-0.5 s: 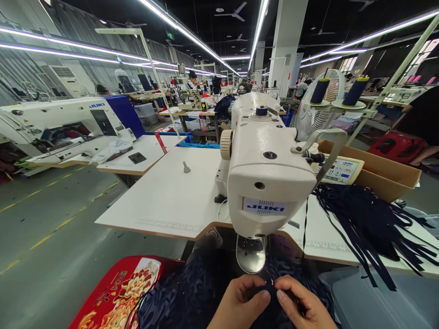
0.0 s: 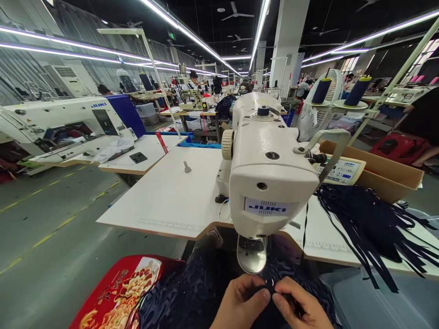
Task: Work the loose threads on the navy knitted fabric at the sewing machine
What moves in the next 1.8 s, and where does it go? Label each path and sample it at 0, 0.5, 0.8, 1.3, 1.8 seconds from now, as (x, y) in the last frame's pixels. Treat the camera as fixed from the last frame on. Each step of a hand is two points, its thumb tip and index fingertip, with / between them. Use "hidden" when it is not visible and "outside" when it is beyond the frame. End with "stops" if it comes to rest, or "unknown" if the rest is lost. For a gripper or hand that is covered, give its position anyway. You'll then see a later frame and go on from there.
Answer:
small dark thread snips: (297, 299) (293, 292) (291, 287) (291, 283) (292, 279)
left hand: (269, 290)/(266, 290) (274, 293)/(270, 290) (271, 300)/(274, 305) (268, 298)/(261, 313) (280, 298)/(281, 301)

